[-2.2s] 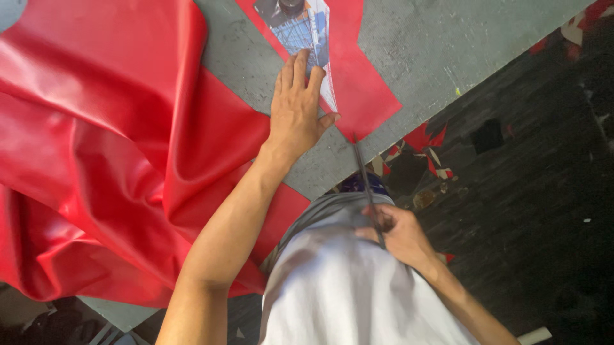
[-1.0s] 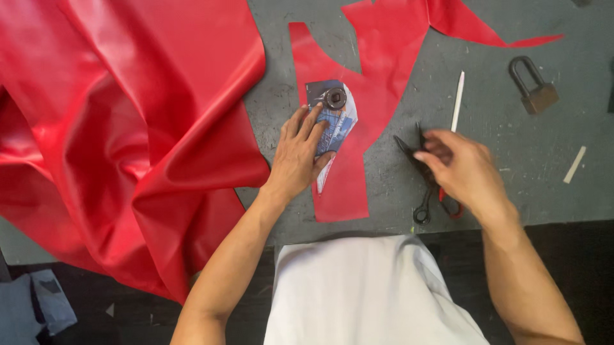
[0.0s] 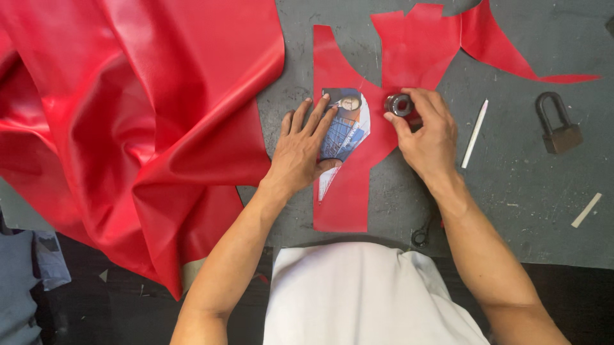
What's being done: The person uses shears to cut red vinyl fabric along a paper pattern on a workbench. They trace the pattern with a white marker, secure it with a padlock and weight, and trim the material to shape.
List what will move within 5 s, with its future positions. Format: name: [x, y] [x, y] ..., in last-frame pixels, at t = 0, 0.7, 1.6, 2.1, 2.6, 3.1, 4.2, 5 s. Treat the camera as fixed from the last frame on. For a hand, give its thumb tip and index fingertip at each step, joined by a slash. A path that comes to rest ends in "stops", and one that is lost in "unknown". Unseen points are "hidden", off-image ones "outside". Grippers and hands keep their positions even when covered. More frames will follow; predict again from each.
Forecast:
black shears with red handle: [424, 230] [424, 230] [424, 230] [424, 230] [424, 230] [424, 230] [424, 230] [433, 194]
round dark metal weight: [400, 104] [404, 113] [403, 115] [406, 113] [352, 118] [352, 111] [351, 97] [351, 97]
left hand: [336, 171]/[335, 108] [336, 171]/[335, 108] [337, 171]/[334, 109] [340, 172]/[335, 109] [336, 173]/[333, 110] [337, 176]/[332, 110] [335, 194]/[335, 157] [328, 193]/[323, 185]
right hand: [388, 117]/[404, 92] [391, 125]/[409, 98] [392, 127]/[409, 100] [394, 127]/[410, 99] [348, 132]/[354, 102] [347, 125]/[353, 96] [376, 177]/[395, 145] [415, 225]/[426, 212]

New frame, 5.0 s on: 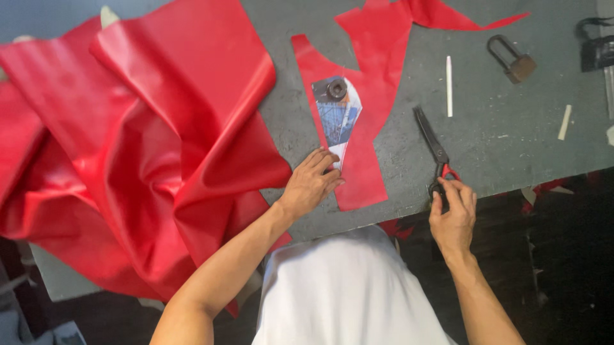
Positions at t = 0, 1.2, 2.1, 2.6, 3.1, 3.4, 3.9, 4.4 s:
black shears with red handle: [438, 156] [366, 269] [347, 247] [345, 246] [346, 245] [346, 244] [348, 238] [349, 231]
left hand: [342, 183]/[336, 177] [330, 186]/[343, 181] [323, 188]/[342, 181] stops
right hand: [434, 194]/[441, 178] [361, 314]/[357, 296] [325, 285]/[330, 270] [322, 282]/[329, 269] [323, 282]/[330, 271] [323, 281]/[331, 274] [323, 274]/[331, 266] [322, 268]/[330, 261]

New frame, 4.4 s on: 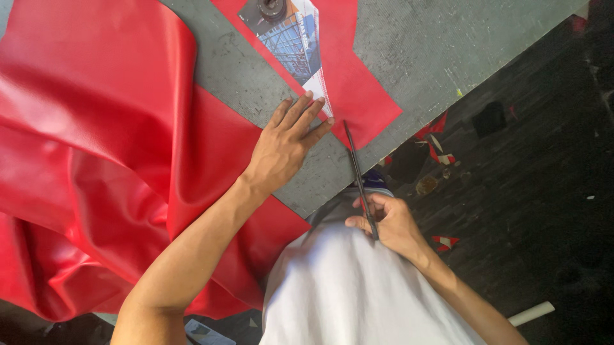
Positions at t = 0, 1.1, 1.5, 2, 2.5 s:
black shears with red handle: [359, 178] [356, 170] [357, 166] [354, 159] [351, 153]
right hand: [348, 225]/[355, 212] [342, 211]/[352, 199] [342, 207]/[352, 197] [340, 200]/[350, 190] [335, 192]/[344, 182]

